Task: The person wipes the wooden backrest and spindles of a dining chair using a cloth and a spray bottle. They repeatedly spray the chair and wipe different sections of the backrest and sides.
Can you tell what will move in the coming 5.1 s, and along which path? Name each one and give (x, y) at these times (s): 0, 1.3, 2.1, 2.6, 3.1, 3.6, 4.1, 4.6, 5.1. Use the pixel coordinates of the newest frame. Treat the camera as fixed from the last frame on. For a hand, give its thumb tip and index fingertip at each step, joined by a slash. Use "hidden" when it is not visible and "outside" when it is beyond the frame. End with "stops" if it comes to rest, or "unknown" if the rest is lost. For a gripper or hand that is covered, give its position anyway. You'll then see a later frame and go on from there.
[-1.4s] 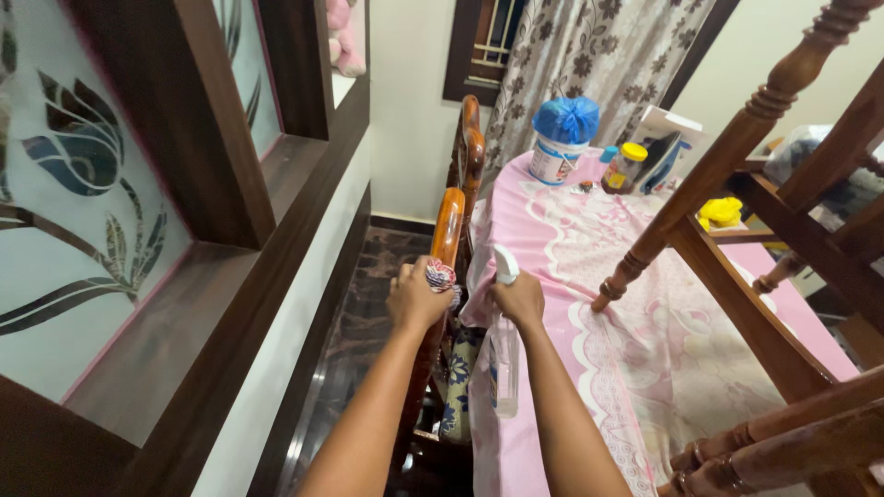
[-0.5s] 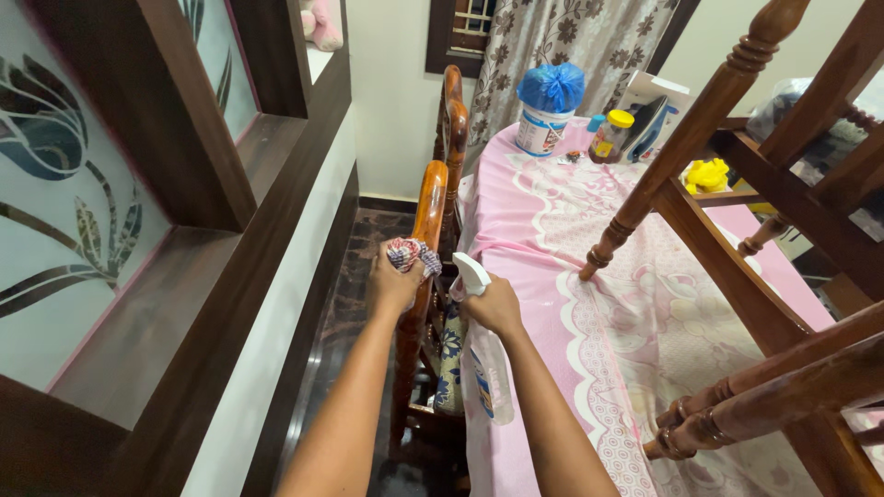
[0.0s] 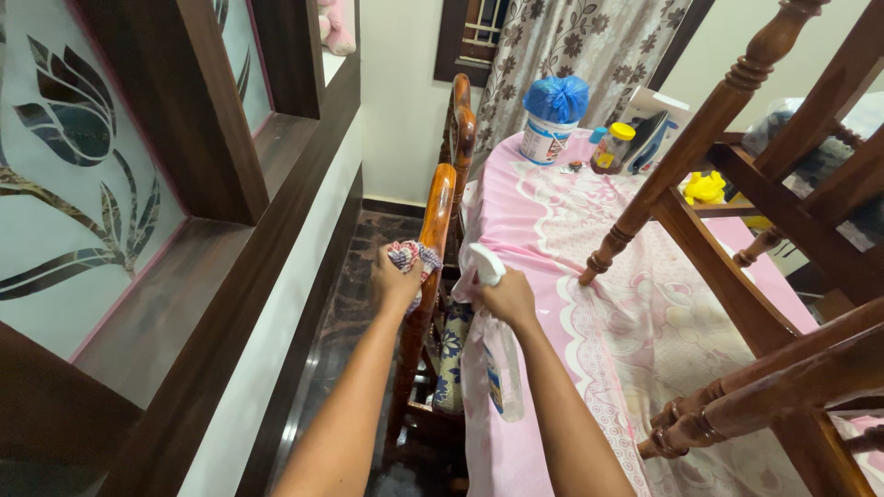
red and white checked cloth: (412, 257) (466, 232) (520, 281) (507, 285) (455, 279) (443, 269) (408, 250) (430, 235) (367, 180)
clear spray bottle with white nozzle: (499, 338) (532, 294) (580, 325) (588, 329) stops
wooden dining chair with floral seat: (428, 315) (428, 315) (428, 315) (428, 315) (425, 324) (413, 317) (394, 293) (389, 275) (378, 266)
left hand: (421, 262)/(391, 246) (476, 248)/(453, 214) (528, 288)/(505, 257) (513, 282)/(484, 260) (437, 292)/(396, 253) (425, 279)/(399, 230) (389, 256)/(375, 202) (361, 242)/(340, 198) (362, 230)/(348, 201)
right hand: (476, 287)/(478, 284) (529, 253)/(533, 236) (576, 308)/(604, 299) (518, 305)/(527, 286) (457, 285)/(453, 282) (448, 271)/(431, 269) (410, 249)/(395, 248) (441, 224)/(445, 220) (374, 195)/(370, 173)

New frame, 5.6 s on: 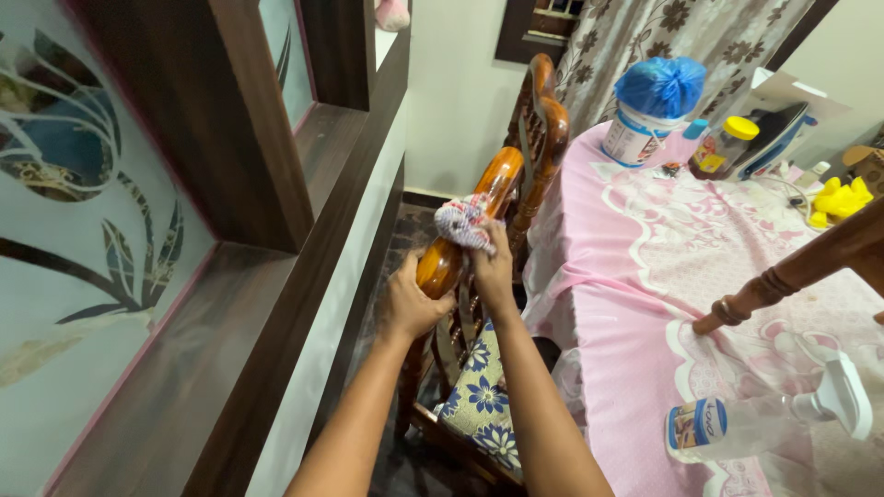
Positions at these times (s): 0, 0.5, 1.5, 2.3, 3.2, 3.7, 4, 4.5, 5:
red and white checked cloth: (466, 222) (493, 174) (517, 151) (494, 234) (476, 258) (477, 277) (464, 279) (466, 284) (467, 290)
wooden dining chair with floral seat: (463, 318) (484, 291) (488, 282) (484, 307) (480, 298) (475, 308) (475, 305) (475, 304) (473, 315)
left hand: (449, 293)/(428, 254) (476, 271)/(454, 212) (475, 264)/(465, 217) (486, 255)/(477, 220) (469, 271)/(443, 234) (466, 272)/(439, 235) (461, 270)/(435, 236) (464, 269)/(437, 237) (460, 298)/(419, 259)
right hand: (474, 247)/(475, 226) (497, 194)/(494, 168) (511, 162)/(524, 150) (480, 252)/(491, 234) (453, 257)/(462, 244) (458, 299)/(472, 283) (448, 284)/(462, 254) (444, 265)/(454, 257) (462, 313)/(467, 291)

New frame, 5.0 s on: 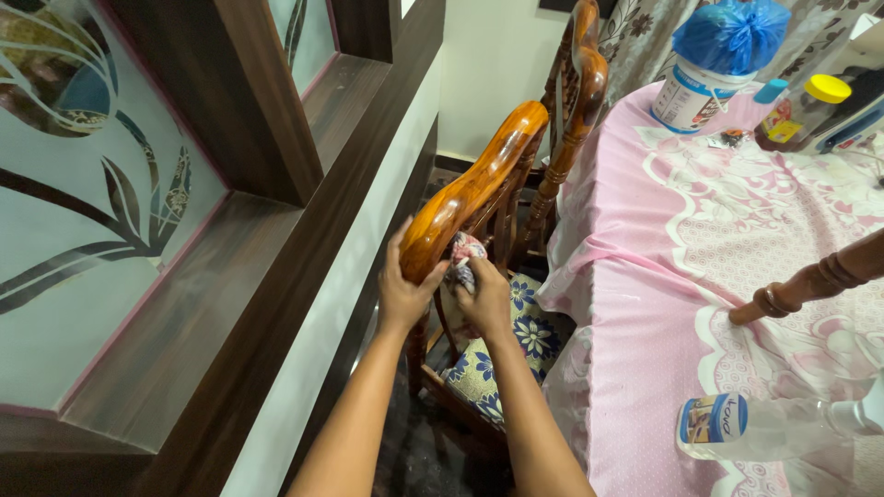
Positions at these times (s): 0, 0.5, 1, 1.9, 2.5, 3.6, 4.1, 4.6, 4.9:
red and white checked cloth: (466, 257) (456, 251) (486, 272) (460, 266) (488, 223) (497, 214) (493, 222) (516, 178) (507, 196)
wooden dining chair with floral seat: (467, 283) (468, 277) (465, 272) (471, 278) (477, 276) (475, 270) (472, 271) (475, 267) (471, 257)
left hand: (449, 264)/(410, 220) (443, 270)/(405, 235) (437, 283)/(403, 252) (432, 287)/(395, 265) (469, 260)/(441, 236) (450, 254)/(434, 241) (448, 254)/(434, 238) (453, 252)/(433, 238) (449, 241)/(426, 229)
right hand: (459, 281)/(465, 258) (430, 287)/(432, 275) (479, 282)/(487, 265) (457, 279)/(458, 245) (486, 243)/(485, 214) (500, 234)/(501, 203) (497, 241)/(497, 207) (511, 190)/(516, 162) (510, 189)/(510, 159)

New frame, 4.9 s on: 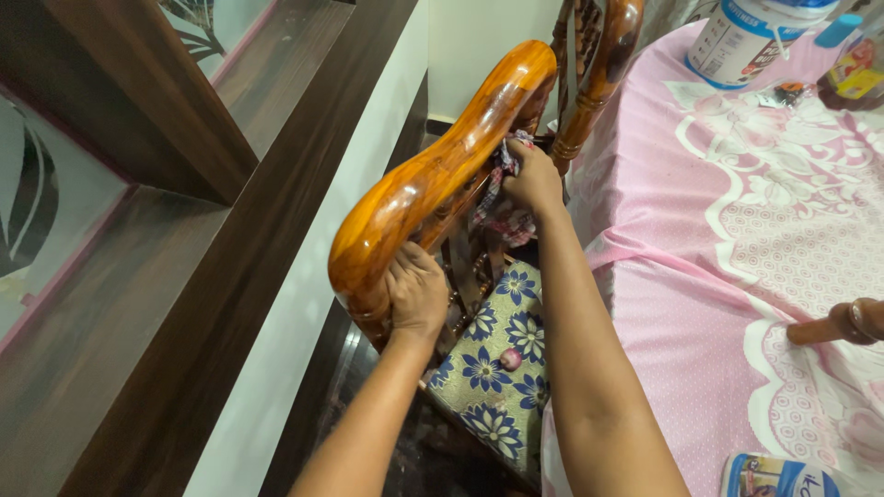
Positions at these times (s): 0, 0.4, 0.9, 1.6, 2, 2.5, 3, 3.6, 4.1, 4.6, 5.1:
red and white checked cloth: (506, 186) (495, 185) (420, 189) (433, 262) (334, 212) (377, 266) (383, 300) (433, 321) (459, 274) (354, 208) (346, 209)
wooden dining chair with floral seat: (463, 258) (444, 248) (414, 241) (414, 233) (408, 240) (401, 248) (443, 234) (443, 234) (443, 234) (434, 217) (436, 218)
small red onion: (510, 359) (510, 359) (510, 359) (510, 359) (510, 359) (510, 359) (510, 359) (623, 363) (791, 370) stops
left hand: (428, 250)/(397, 239) (398, 223)/(363, 188) (364, 203)/(341, 168) (358, 206)/(341, 164) (312, 222)/(264, 197) (311, 228)/(273, 201) (382, 305)/(377, 293) (427, 317)/(415, 301) (449, 272)/(441, 254) (324, 221)/(295, 205) (330, 204)/(290, 165)
right hand: (510, 178)/(509, 139) (507, 174)/(506, 133) (434, 179)/(451, 152) (436, 261)/(439, 235) (344, 213)/(339, 185) (374, 272)/(382, 250) (386, 334)/(390, 296) (516, 322)/(510, 304) (689, 298)/(689, 263) (383, 219)/(380, 179) (334, 216)/(334, 177)

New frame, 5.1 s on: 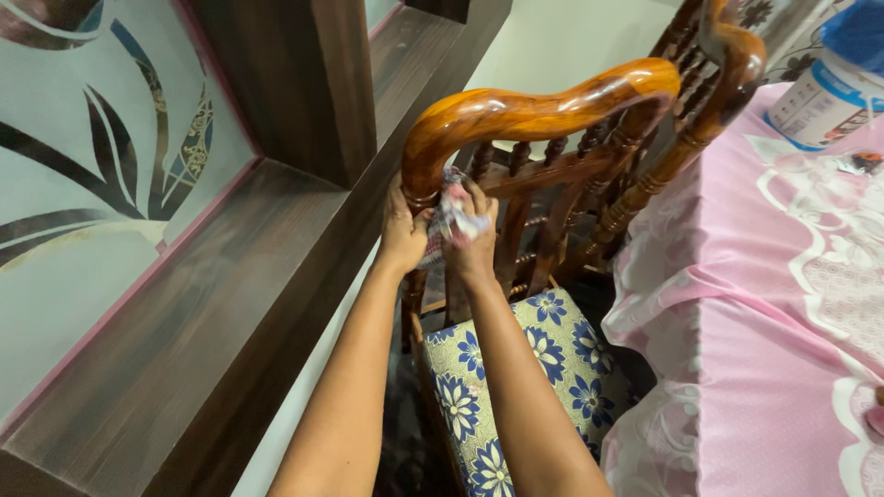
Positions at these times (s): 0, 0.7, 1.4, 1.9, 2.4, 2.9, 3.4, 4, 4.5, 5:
red and white checked cloth: (454, 215) (420, 199) (442, 281) (465, 239) (467, 303) (481, 256) (484, 270) (497, 305) (504, 286) (495, 301)
left hand: (429, 210)/(403, 169) (377, 194)/(421, 192) (437, 217)/(403, 175) (428, 239)/(395, 204) (429, 249)/(397, 217) (472, 266)/(446, 239) (455, 286)/(447, 254) (472, 295)/(455, 264) (459, 293)/(442, 269) (461, 292)/(443, 269)
right hand: (441, 220)/(452, 184) (414, 217)/(410, 176) (438, 284)/(441, 257) (449, 259)/(458, 238) (463, 323)/(460, 303) (477, 265)/(486, 230) (479, 272)/(478, 242) (514, 312)/(510, 295) (484, 304)/(480, 279) (478, 325)/(492, 300)

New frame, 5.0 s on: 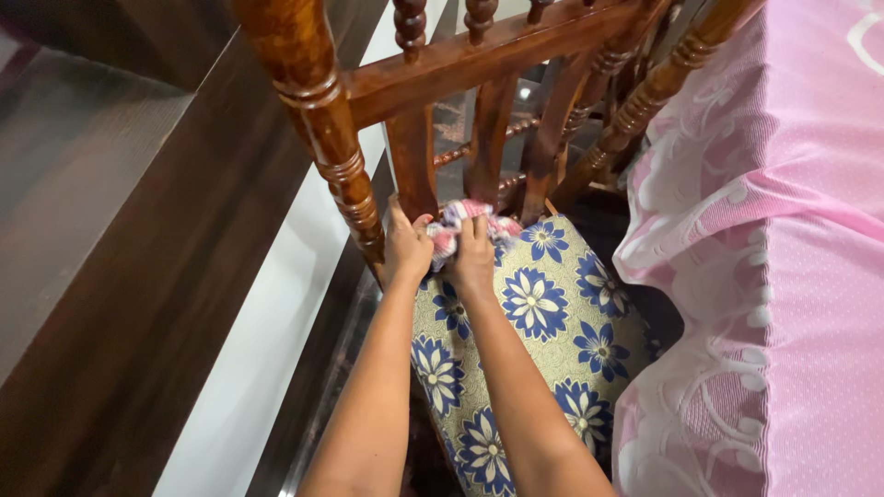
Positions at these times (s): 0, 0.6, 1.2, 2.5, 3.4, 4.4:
red and white checked cloth: (468, 226) (532, 116) (501, 241) (531, 198) (533, 144) (528, 194)
left hand: (421, 219)/(393, 192) (461, 185)/(451, 151) (454, 185)/(454, 148) (463, 211)/(449, 151) stops
right hand: (449, 260)/(464, 225) (507, 126)/(534, 82) (477, 251)/(497, 223) (509, 208)/(533, 181) (516, 155)/(515, 120) (517, 215)/(512, 171)

